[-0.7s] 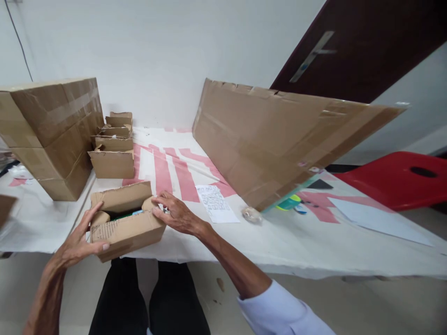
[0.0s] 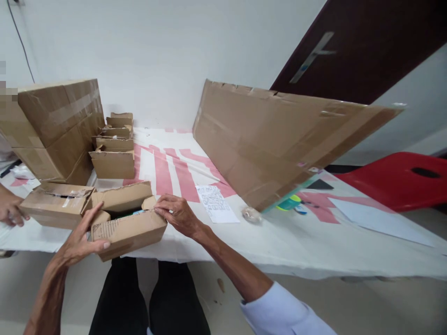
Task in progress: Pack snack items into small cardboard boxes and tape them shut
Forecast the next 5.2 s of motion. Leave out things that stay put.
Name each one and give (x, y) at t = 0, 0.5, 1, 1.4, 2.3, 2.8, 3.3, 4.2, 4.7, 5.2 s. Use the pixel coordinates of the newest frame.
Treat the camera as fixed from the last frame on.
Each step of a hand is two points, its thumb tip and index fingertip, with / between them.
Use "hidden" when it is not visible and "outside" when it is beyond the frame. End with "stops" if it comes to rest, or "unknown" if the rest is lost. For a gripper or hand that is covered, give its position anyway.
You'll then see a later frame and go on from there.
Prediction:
small cardboard box: (128, 226) (127, 227) (129, 232) (128, 233) (128, 230) (132, 231) (132, 228) (130, 253) stops
green canister: (130, 228) (130, 228) (130, 228) (130, 228) (130, 229) (134, 227) (132, 221) (122, 194) (123, 207) (118, 244)
left hand: (108, 238)/(103, 202) (108, 241)/(102, 204) (97, 247)/(98, 207) (112, 254)/(100, 208) (115, 262)/(94, 213) (119, 258)/(96, 210) (117, 255)/(95, 208) (112, 201)/(89, 167) (103, 245)/(82, 194) (117, 298)/(89, 226)
right hand: (155, 207)/(153, 214) (155, 217)/(151, 217) (156, 254)/(153, 255) (143, 233)/(144, 236) (145, 229)/(134, 219) (142, 235)/(133, 220) (143, 229)/(133, 210) (127, 193)/(127, 161) (124, 239)/(117, 208) (132, 265)/(137, 216)

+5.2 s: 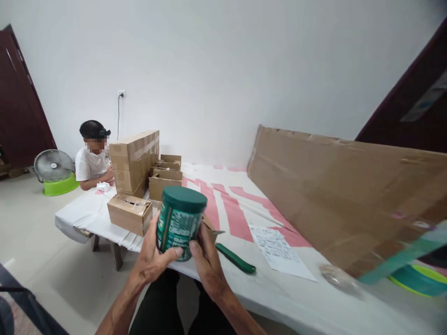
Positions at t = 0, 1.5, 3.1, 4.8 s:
small cardboard box: (208, 233) (208, 233) (210, 244) (212, 222)
green canister: (180, 223) (163, 181) (161, 196) (193, 167)
left hand: (180, 247)/(163, 209) (161, 189)/(157, 179) (167, 214)/(152, 202) (173, 218)/(171, 220)
right hand: (189, 237)/(193, 212) (170, 184)/(169, 178) (230, 258)/(227, 266) (233, 239)/(226, 242)

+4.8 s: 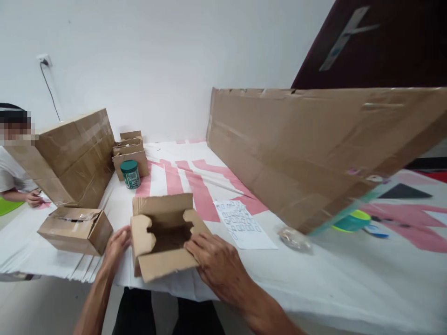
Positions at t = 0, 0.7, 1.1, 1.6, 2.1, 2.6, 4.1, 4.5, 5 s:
small cardboard box: (168, 238) (119, 188) (123, 182) (128, 175) (127, 181) stops
small taped cardboard box: (75, 230) (75, 230) (75, 230) (75, 230) (75, 230) (75, 230) (146, 237) (153, 249) (161, 249)
green utility knife: (211, 250) (211, 250) (204, 247) (202, 243) (209, 234) (215, 244) (224, 242) (220, 246) (220, 248)
left hand: (129, 231)/(130, 229) (139, 207)/(135, 209) (137, 193)/(132, 198) (143, 189)/(139, 192) (155, 243)/(147, 235) (80, 266)/(67, 259) (131, 290)/(117, 230) (129, 284)/(111, 242) (132, 291)/(114, 245)
right hand: (195, 248)/(188, 254) (137, 211)/(133, 205) (214, 254)/(212, 245) (214, 253)/(214, 250) (219, 247)/(222, 246) (221, 255)/(223, 251) (230, 258)/(234, 250) (224, 257)/(225, 250) (219, 260)/(220, 254)

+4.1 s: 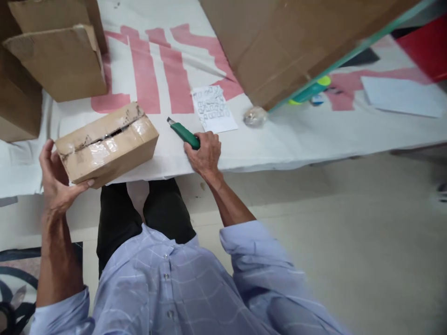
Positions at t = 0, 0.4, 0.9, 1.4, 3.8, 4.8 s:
small taped cardboard box: (108, 146) (115, 155) (122, 155) (122, 157) (105, 155) (121, 154)
green utility knife: (184, 134) (181, 137) (181, 139) (175, 134) (175, 134) hidden
left hand: (98, 190)/(57, 139) (95, 187)/(58, 157) (101, 191)/(65, 159) (105, 196)/(72, 161) (99, 182)/(62, 152) (104, 195)/(65, 167)
right hand: (189, 143)/(193, 137) (184, 143)/(186, 137) (181, 146)/(182, 142) (129, 146)/(124, 141) (241, 109)/(235, 112) (144, 138)/(137, 131)

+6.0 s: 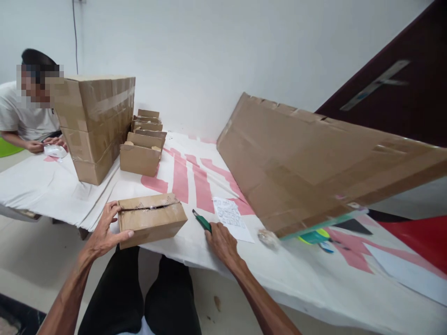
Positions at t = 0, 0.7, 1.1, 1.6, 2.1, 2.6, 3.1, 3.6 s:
green utility knife: (203, 222) (159, 206) (150, 202) (209, 201) (193, 225) (201, 225) stops
left hand: (131, 231)/(126, 211) (132, 233)/(128, 210) (131, 230)/(125, 209) (131, 226)/(127, 200) (126, 226)/(120, 191) (126, 222)/(119, 190) (128, 225)/(125, 192) (128, 232)/(126, 195)
right hand: (209, 231)/(208, 228) (157, 206)/(155, 209) (151, 203)/(158, 203) (211, 200)/(209, 201) (198, 218)/(194, 213) (174, 194)/(169, 186) (167, 179)/(167, 186) (170, 180)/(171, 186)

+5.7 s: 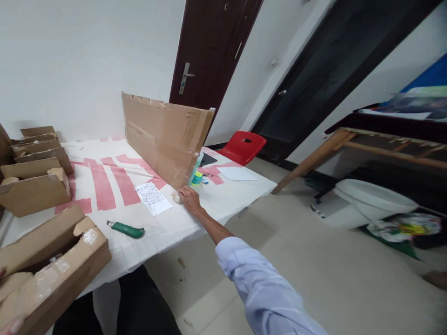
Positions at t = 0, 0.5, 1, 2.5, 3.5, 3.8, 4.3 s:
small taped cardboard box: hidden hidden (59, 277) (49, 287) (60, 280) (63, 280) (66, 283)

